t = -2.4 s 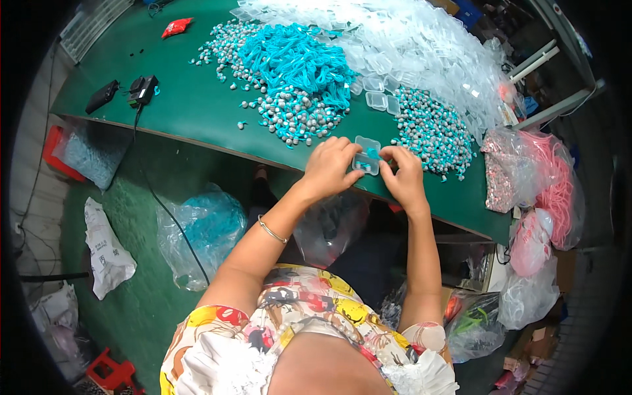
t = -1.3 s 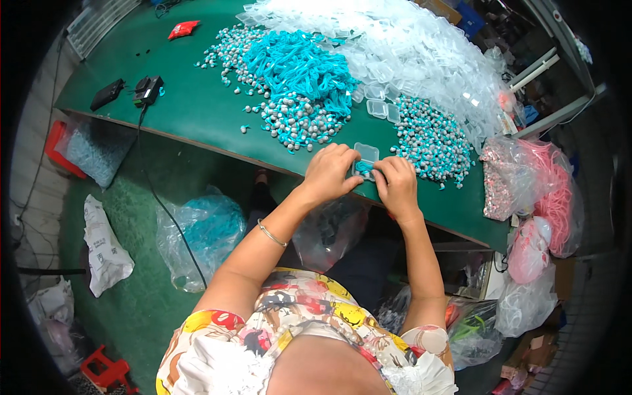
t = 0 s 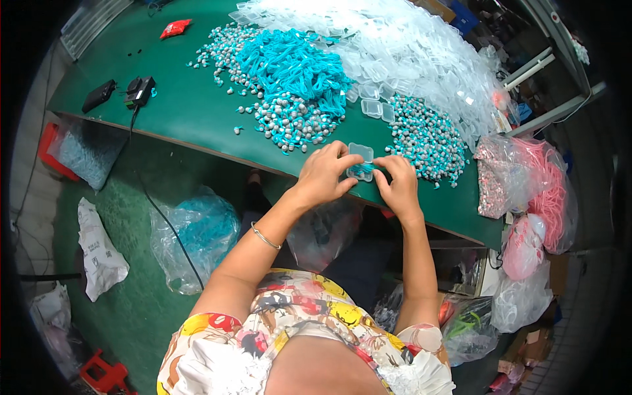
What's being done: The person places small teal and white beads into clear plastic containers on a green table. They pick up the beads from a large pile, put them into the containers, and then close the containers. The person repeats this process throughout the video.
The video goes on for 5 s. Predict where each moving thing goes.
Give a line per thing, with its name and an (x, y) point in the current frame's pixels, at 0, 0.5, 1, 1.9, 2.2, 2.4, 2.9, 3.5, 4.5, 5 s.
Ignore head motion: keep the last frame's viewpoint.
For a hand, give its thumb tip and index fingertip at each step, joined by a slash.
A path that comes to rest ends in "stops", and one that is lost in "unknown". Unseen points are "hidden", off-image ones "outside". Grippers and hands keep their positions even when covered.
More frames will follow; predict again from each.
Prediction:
clear plastic hinged container: (360, 162) (360, 162) (360, 167) (361, 171) (359, 168) (367, 187) hidden hidden hidden hidden
clear plastic hinged container: (378, 110) (378, 110) (378, 110) (378, 110) (378, 110) (377, 108) (365, 145) (356, 158) stops
teal and white bead: hidden hidden hidden hidden hidden hidden hidden (391, 148) (371, 170) (368, 179)
left hand: (354, 182)/(359, 161) (352, 179)/(355, 164) (354, 179)/(356, 155) (355, 173)/(353, 162) (352, 168)/(348, 163) (362, 186)/(355, 181) (349, 193)/(348, 184) (329, 153)/(329, 153) (368, 172)/(370, 171) (365, 180)/(367, 183)
right hand: (376, 172)/(377, 163) (375, 171)/(374, 161) (368, 156)/(370, 148) (361, 177)/(363, 165) (358, 172)/(357, 167) (373, 119)/(374, 114) (365, 165)/(367, 159) (393, 152)/(395, 146) (376, 177)/(375, 168) (371, 186)/(370, 178)

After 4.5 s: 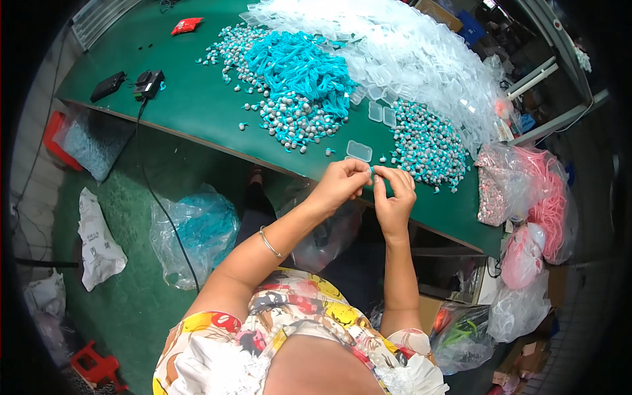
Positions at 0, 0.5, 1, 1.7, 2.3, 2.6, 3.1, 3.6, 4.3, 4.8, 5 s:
teal cord bundle: hidden hidden hidden hidden hidden hidden (343, 113) (357, 165) (353, 167) (356, 171) hidden
left hand: (369, 173)/(371, 173) (366, 181)/(367, 184) (365, 179)/(368, 185) (330, 153)/(330, 150) (351, 170)/(351, 158) (352, 178)/(353, 156) (351, 180)/(351, 160) (349, 180)/(347, 160) (349, 180)/(345, 160) (352, 180)/(353, 156) (354, 176)/(348, 165)
right hand: (376, 178)/(376, 169) (372, 187)/(371, 179) (371, 185)/(372, 171) (369, 174)/(372, 167) (365, 169)/(364, 167) (370, 159)/(366, 156) (344, 119)/(344, 111) (371, 170)/(372, 165) (374, 152)/(370, 139) (363, 177)/(365, 162) (356, 181)/(359, 167)

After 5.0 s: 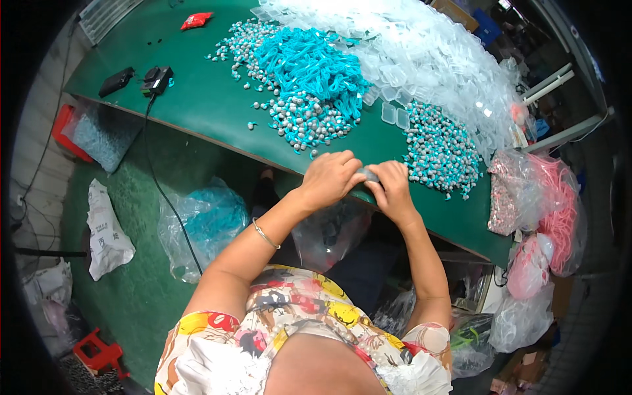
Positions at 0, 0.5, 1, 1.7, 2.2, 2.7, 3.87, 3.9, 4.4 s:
clear plastic hinged container: (368, 174) (367, 230) hidden hidden hidden hidden hidden hidden hidden
clear plastic hinged container: (395, 116) (395, 115) (360, 156) stops
teal and white bead: hidden hidden hidden (393, 162) (368, 164) (363, 168) hidden hidden hidden
left hand: (363, 179)/(358, 167) (363, 235)/(358, 225) (316, 155)/(318, 147) (325, 159)/(328, 156) (346, 161)/(349, 154) (356, 168)/(354, 161) (355, 178)/(352, 157) stops
right hand: (366, 184)/(369, 170) (401, 128)/(404, 123) (356, 170)/(363, 165) (392, 163)/(394, 158) (370, 170)/(371, 164) (368, 169)/(367, 166) (373, 166)/(372, 159) stops

